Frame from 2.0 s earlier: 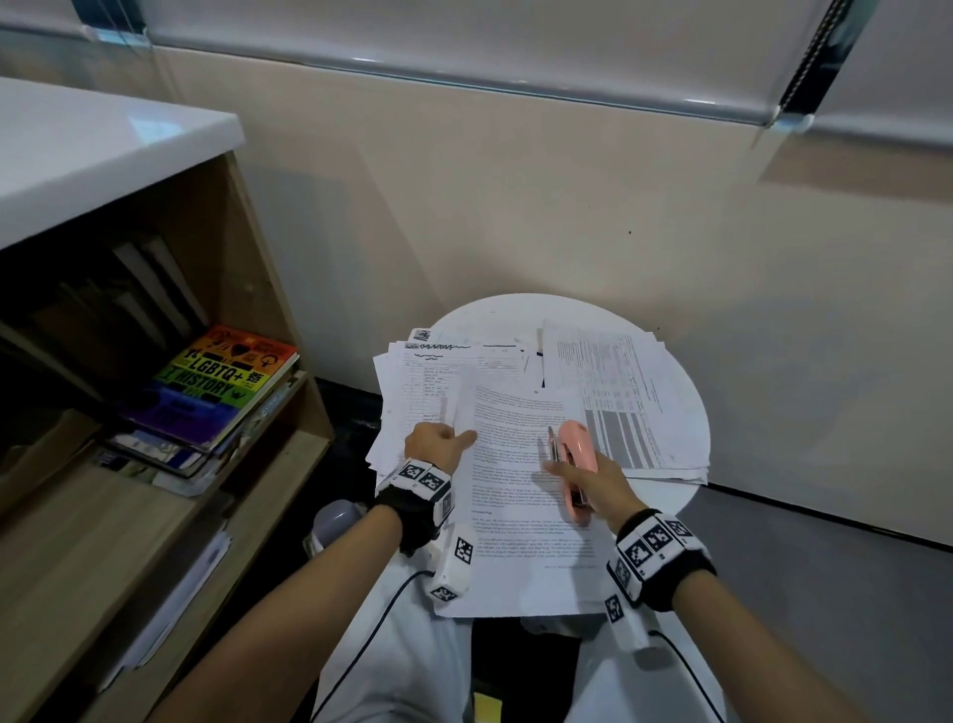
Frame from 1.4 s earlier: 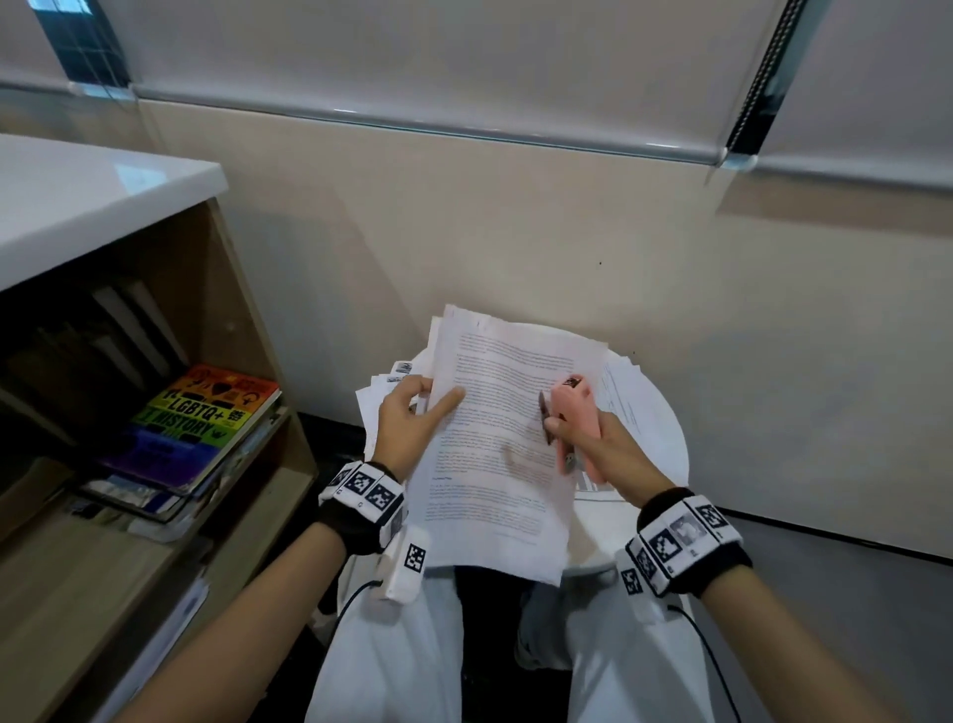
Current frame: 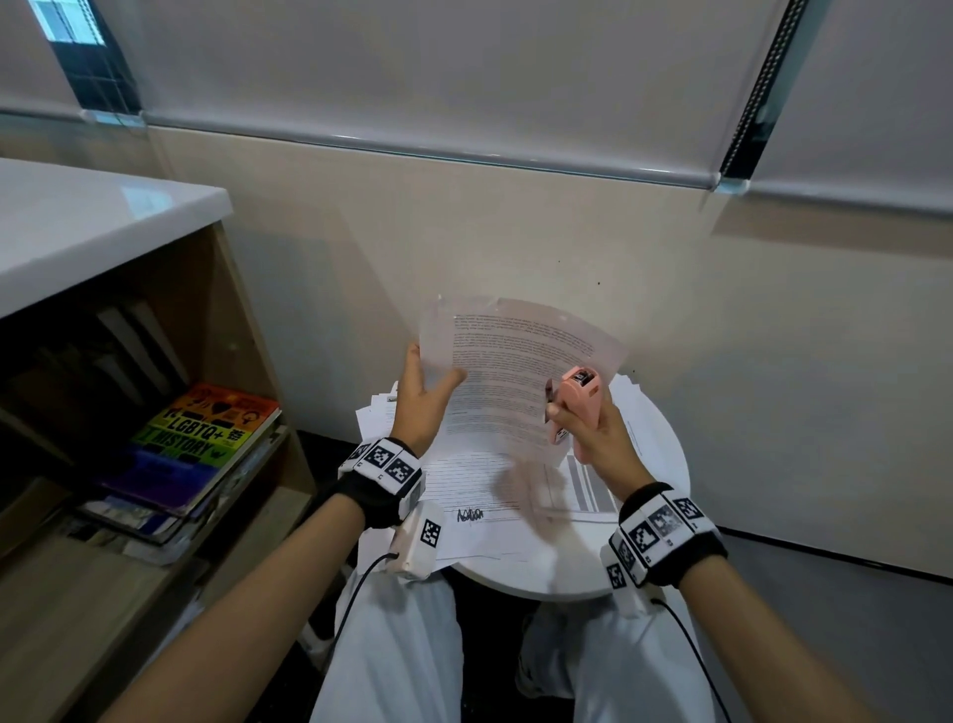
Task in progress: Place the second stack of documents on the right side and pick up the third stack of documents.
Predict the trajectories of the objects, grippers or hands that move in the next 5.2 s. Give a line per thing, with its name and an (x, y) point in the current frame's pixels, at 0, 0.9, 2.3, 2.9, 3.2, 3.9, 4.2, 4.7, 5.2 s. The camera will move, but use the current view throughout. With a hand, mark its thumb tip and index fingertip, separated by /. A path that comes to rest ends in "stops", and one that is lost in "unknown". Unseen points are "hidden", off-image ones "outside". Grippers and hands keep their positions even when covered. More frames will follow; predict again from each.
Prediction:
pink stapler: (578, 404) (583, 387) (579, 400) (587, 401) (583, 376) (563, 374) (561, 364) (542, 380) (534, 395)
stack of printed text pages: (511, 382) (510, 380) (511, 378) (503, 405) (501, 381) (489, 366) (485, 359) (473, 373) (476, 357)
left hand: (462, 368)/(443, 336) (459, 351)/(448, 334) (457, 341)/(463, 338) (470, 371)/(464, 348) (449, 328)/(411, 291) (426, 332)/(427, 325) (422, 328)/(428, 325) (418, 371)/(406, 351) (421, 365)/(421, 353)
right hand: (547, 409)/(560, 378) (553, 391)/(563, 367) (552, 402)/(570, 377) (559, 402)/(567, 385) (555, 382)/(573, 368) (533, 376)/(545, 361) (530, 361)/(542, 345) (516, 379)/(533, 364) (506, 392)/(515, 376)

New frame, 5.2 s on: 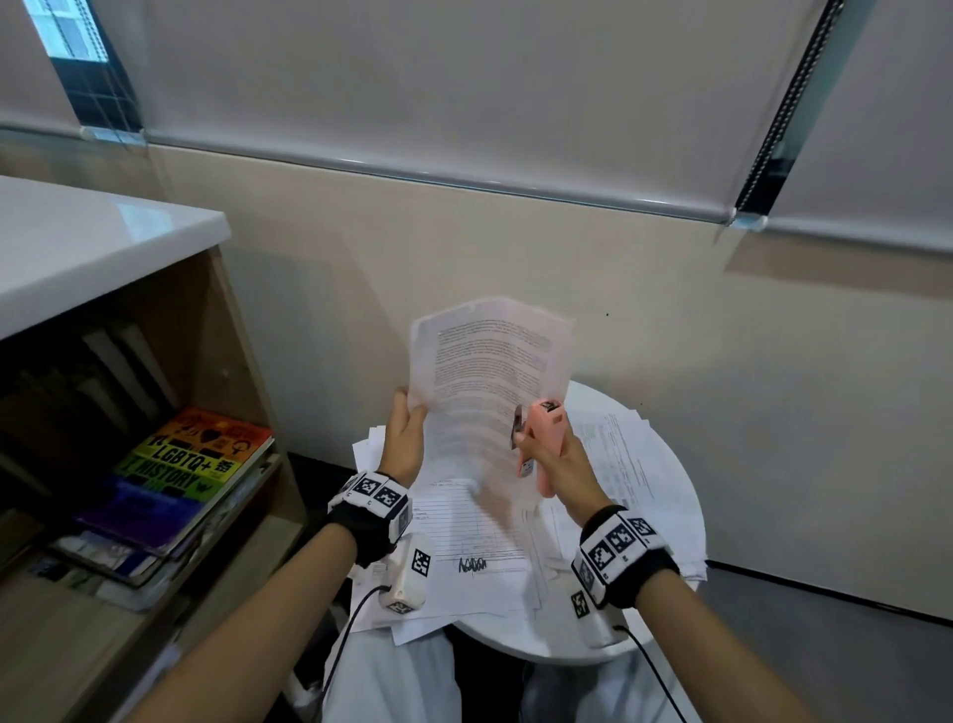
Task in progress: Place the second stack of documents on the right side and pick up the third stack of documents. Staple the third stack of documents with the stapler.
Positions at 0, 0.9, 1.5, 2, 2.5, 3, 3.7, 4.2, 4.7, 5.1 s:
pink stapler: (543, 438) (576, 393) (517, 274) (499, 279) (628, 457) (663, 462) (623, 464) (619, 523) (623, 526) (547, 500)
stack of printed text pages: (482, 395) (500, 419) (500, 496) (496, 520) (507, 476) (608, 492) (596, 485) stops
stack of forms with black scribbles: (465, 529) (465, 529) (465, 529) (465, 529) (465, 529) (465, 529) (462, 507) (444, 514) (504, 561) (505, 593)
left hand: (423, 403)/(424, 389) (440, 361)/(444, 351) (452, 389)/(464, 412) (457, 388)/(464, 418) (440, 368)/(464, 361) (433, 498)/(398, 471) (426, 522)/(386, 489) (392, 515)/(384, 513) (441, 561)/(431, 557) (466, 573)/(444, 511)
right hand: (514, 435)/(523, 416) (545, 392)/(570, 369) (493, 248)/(483, 274) (475, 259)/(462, 297) (620, 419)/(578, 431) (640, 454)/(647, 466) (601, 464)/(617, 480) (603, 509)/(601, 517) (608, 508)/(606, 517) (531, 501)/(543, 476)

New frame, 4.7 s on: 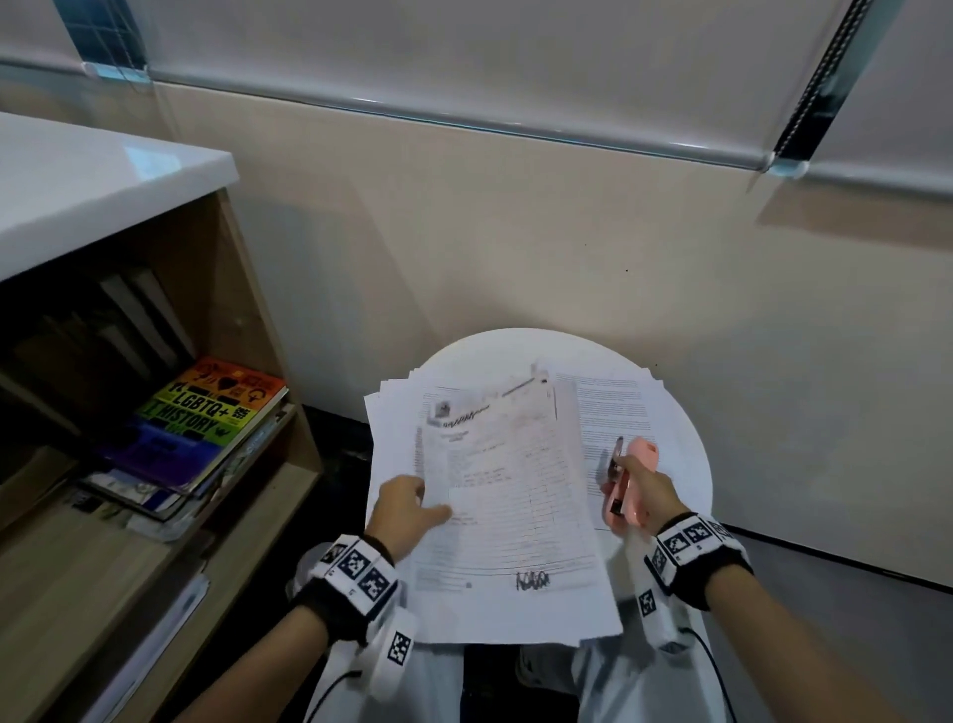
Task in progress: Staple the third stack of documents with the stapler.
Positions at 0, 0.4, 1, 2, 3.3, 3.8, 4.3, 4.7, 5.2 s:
pink stapler: (630, 482) (555, 453) (488, 469) (466, 433) (541, 443) (550, 450) (550, 443) (546, 442) (542, 435)
stack of forms with black scribbles: (509, 510) (509, 539) (502, 529) stops
left hand: (448, 506)/(438, 502) (472, 518)/(452, 460) (462, 507)/(461, 451) (465, 517)/(452, 465) (491, 481)/(467, 437) (508, 494)/(515, 440) (507, 494)/(521, 444) stops
right hand: (616, 464)/(613, 472) (539, 453)/(551, 430) (481, 469)/(497, 455) (461, 453)/(483, 426) (530, 444)/(546, 434) (545, 457)/(557, 446) (545, 450)/(561, 441) (542, 448)/(558, 441) (538, 448)/(558, 429)

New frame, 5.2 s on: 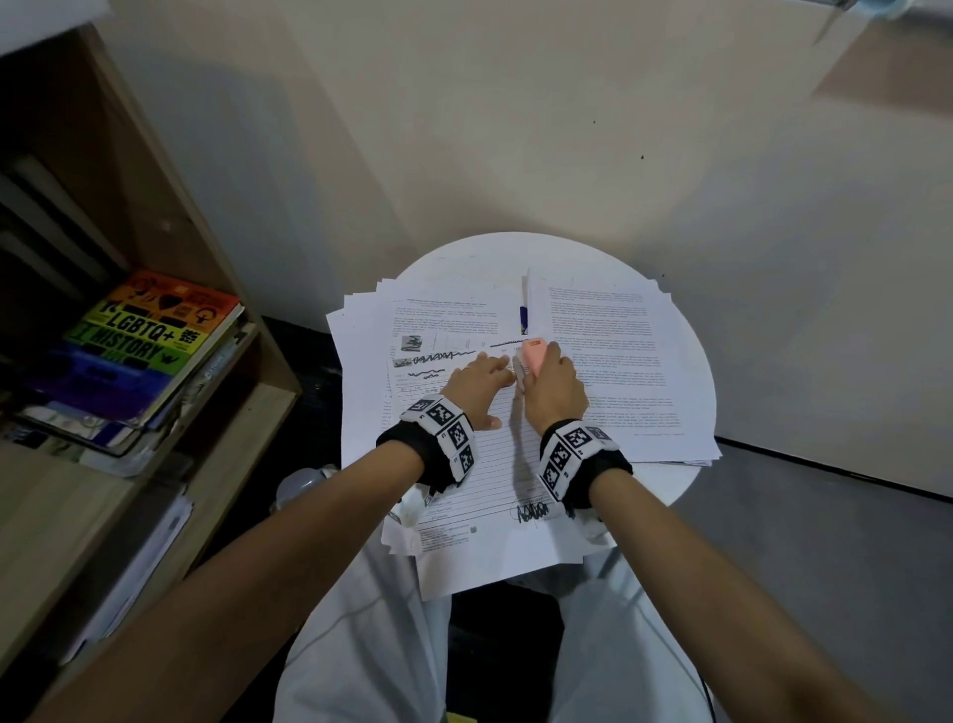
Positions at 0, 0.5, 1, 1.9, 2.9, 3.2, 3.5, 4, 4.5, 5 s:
pink stapler: (533, 359) (534, 357) (522, 349) (468, 389) (487, 415) (508, 413) (562, 439) stops
left hand: (496, 424)/(508, 376) (496, 422)/(511, 378) (497, 423)/(509, 377) (412, 368)/(414, 368) (291, 463)/(299, 467) (366, 392)/(361, 384) (436, 427)/(392, 397) (422, 429)/(442, 421) (433, 404)/(432, 390) (445, 393)/(431, 382)
right hand: (529, 374)/(552, 352) (526, 362)/(549, 359) (527, 362)/(536, 323) (460, 402)/(473, 357) (472, 404)/(479, 380) (483, 398)/(497, 390) (538, 456)/(550, 448) stops

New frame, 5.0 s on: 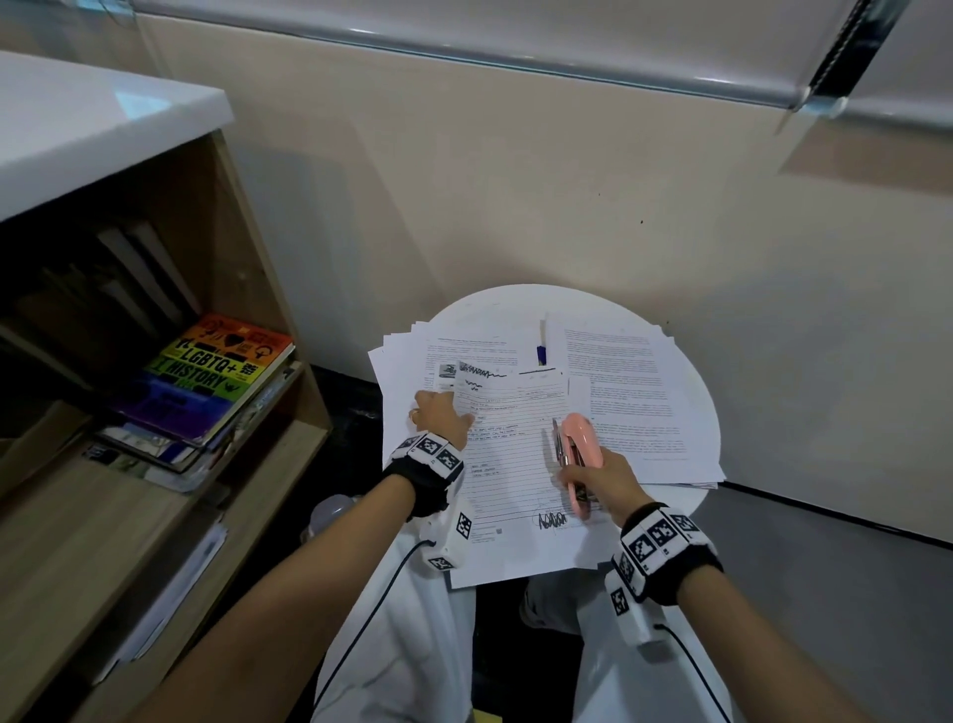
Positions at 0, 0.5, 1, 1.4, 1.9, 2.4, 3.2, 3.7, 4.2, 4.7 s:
pink stapler: (578, 461) (582, 458) (591, 466) (590, 466) (616, 378) (612, 327) (596, 336) (667, 231) (534, 279) (523, 271)
stack of forms with black scribbles: (518, 470) (516, 470) (517, 468) (518, 465) (527, 420) (545, 313) (541, 334) (535, 401) (568, 480) (568, 482)
left hand: (473, 417)/(460, 408) (467, 414)/(455, 417) (481, 407)/(467, 406) (497, 404)/(483, 399) (500, 362)/(492, 339) (476, 291)/(469, 275) (486, 301)/(479, 286) (456, 332)/(469, 321) (486, 386)/(499, 368) (492, 380)/(509, 374)
right hand: (556, 477)/(566, 466) (560, 477)/(569, 465) (569, 486)/(582, 472) (569, 484)/(580, 474) (585, 415)/(595, 394) (577, 360)/(598, 293) (561, 363)/(593, 302) (603, 241)/(627, 226) (501, 267)/(511, 266) (494, 265)/(498, 273)

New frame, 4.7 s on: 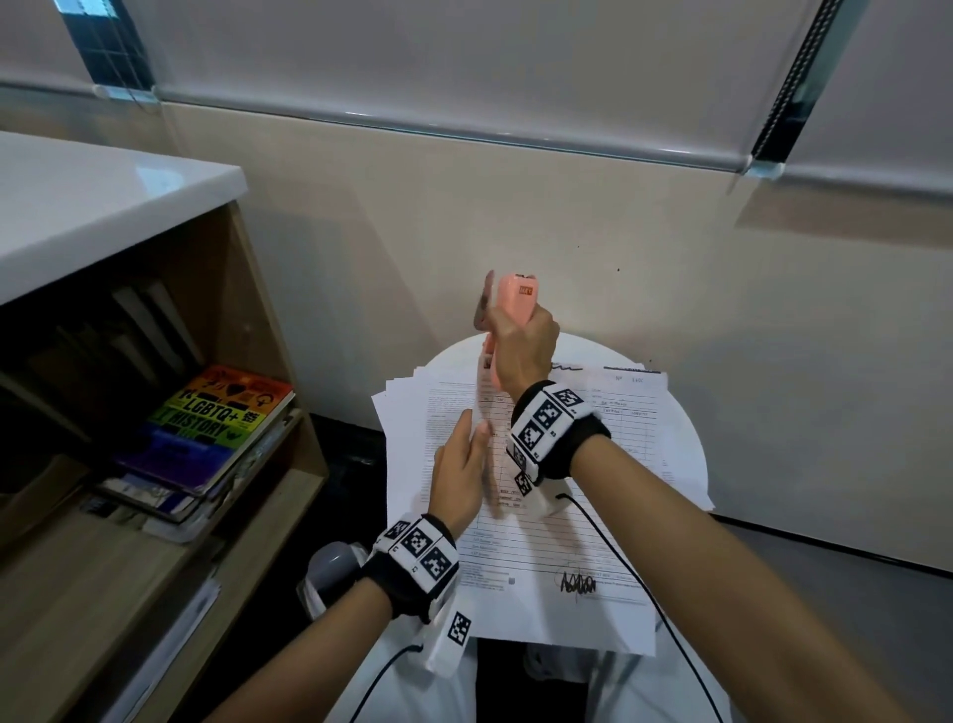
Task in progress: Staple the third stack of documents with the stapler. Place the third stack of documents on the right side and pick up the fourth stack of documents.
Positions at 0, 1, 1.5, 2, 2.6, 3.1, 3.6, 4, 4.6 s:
pink stapler: (511, 318) (667, 422) (626, 427) (623, 451) (615, 446) (624, 447) (624, 418) (495, 456) (478, 440)
stack of forms with black scribbles: (560, 507) (610, 423) (601, 428) stops
stack of printed text pages: (426, 440) (426, 440) (426, 440) (467, 466) (474, 476) (468, 432) (533, 531) (522, 538) (522, 538)
left hand: (487, 418)/(502, 412) (450, 460)/(405, 441) (445, 466)/(403, 434) (403, 456)/(394, 417) (421, 443)/(410, 446) (407, 409)/(394, 389) (470, 507)/(471, 477) (474, 509)/(462, 465) (470, 497)/(454, 440)
right hand: (485, 313)/(489, 320) (655, 435)/(653, 432) (609, 428)/(620, 441) (599, 451)/(607, 455) (600, 456)/(604, 455) (599, 451)/(606, 455) (605, 424)/(634, 415) (486, 455)/(498, 444) (471, 439)/(486, 425)

